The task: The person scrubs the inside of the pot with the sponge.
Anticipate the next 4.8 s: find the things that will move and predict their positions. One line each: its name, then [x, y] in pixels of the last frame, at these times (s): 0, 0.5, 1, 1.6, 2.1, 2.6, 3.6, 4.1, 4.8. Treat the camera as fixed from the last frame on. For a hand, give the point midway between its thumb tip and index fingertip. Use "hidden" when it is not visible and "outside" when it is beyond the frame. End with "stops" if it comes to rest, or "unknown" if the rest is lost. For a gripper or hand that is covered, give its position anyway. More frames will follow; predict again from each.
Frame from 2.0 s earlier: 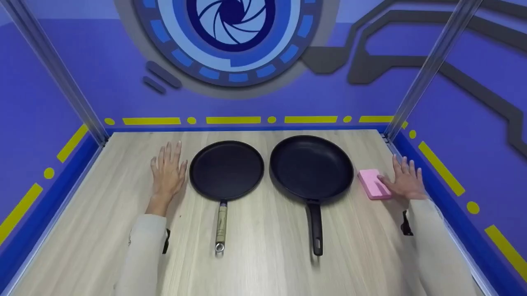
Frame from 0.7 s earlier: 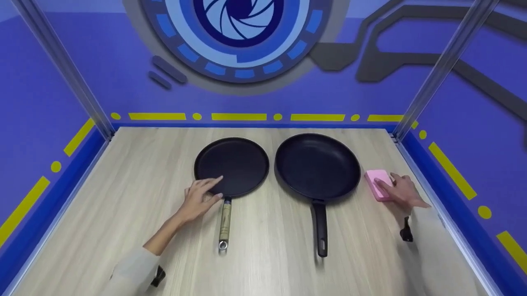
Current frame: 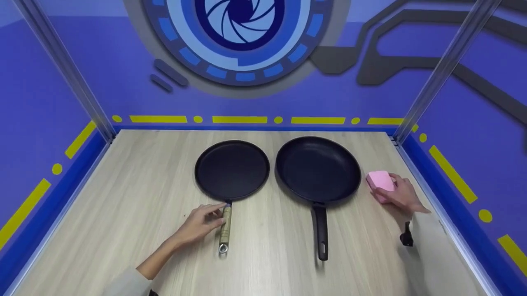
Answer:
pink sponge: [380, 184] [379, 166] [356, 150] [325, 148] [294, 156] [282, 160] [239, 183] [233, 186] [227, 186]
right hand: [384, 184] [383, 167] [360, 153] [328, 151] [297, 159] [285, 164] [243, 188] [240, 190] [234, 193]

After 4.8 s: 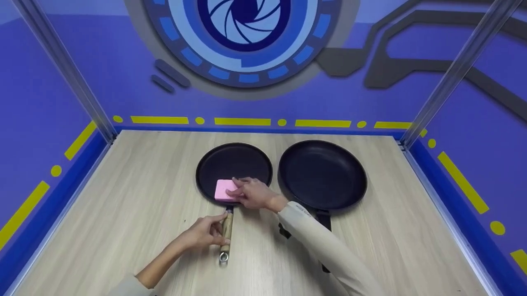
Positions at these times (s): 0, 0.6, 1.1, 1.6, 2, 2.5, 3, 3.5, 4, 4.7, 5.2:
pink sponge: [228, 191] [225, 190] [220, 188] [220, 188] [216, 184] [211, 176] [211, 167] [214, 161] [217, 159] [246, 156] [251, 160]
right hand: [235, 198] [234, 193] [228, 192] [228, 192] [223, 190] [217, 181] [217, 173] [219, 167] [224, 164] [250, 164] [256, 170]

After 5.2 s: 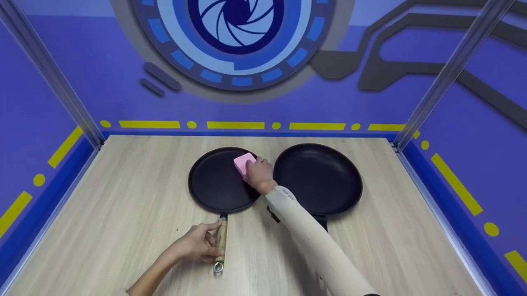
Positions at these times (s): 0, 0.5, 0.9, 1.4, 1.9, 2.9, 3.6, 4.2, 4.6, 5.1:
pink sponge: [245, 164] [245, 171] [242, 179] [236, 186] [222, 197] [243, 167] [245, 164] [228, 190] [223, 197] [223, 196]
right hand: [251, 175] [251, 182] [248, 192] [243, 197] [232, 204] [247, 173] [248, 170] [235, 196] [231, 202] [231, 199]

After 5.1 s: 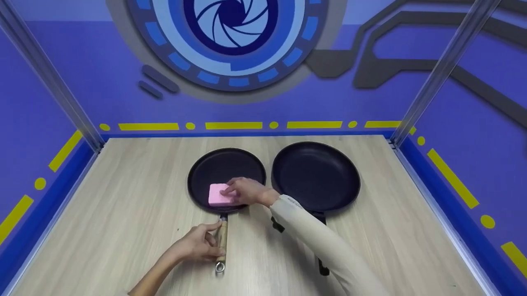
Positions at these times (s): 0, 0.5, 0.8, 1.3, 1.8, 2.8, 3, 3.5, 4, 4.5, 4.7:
pink sponge: [222, 195] [241, 163] [241, 163] [229, 182] [219, 196] [239, 160] [239, 161] [231, 177] [218, 195] [218, 177] [226, 166]
right hand: [230, 198] [246, 173] [247, 171] [236, 187] [228, 200] [248, 167] [247, 168] [237, 183] [225, 201] [227, 182] [235, 172]

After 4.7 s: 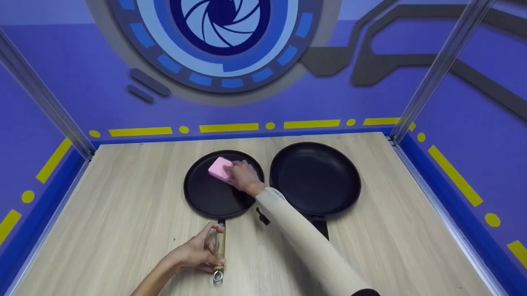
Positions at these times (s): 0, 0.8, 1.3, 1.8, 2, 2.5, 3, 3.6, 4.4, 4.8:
pink sponge: [222, 170] [221, 184] [212, 202] [211, 178] [228, 163] [228, 163] [211, 188] [202, 179] [212, 165] [200, 187]
right hand: [231, 176] [230, 191] [220, 209] [218, 185] [230, 172] [233, 171] [219, 194] [209, 185] [216, 173] [209, 195]

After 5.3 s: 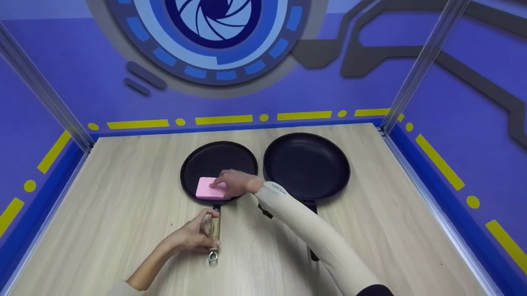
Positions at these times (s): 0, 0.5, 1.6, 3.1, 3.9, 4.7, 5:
pink sponge: [211, 188] [241, 165] [293, 161] [296, 145] [326, 149] [323, 175] [321, 188]
left hand: [222, 232] [223, 233] [296, 228] [320, 227] stops
right hand: [221, 194] [248, 171] [299, 169] [300, 153] [329, 158] unknown

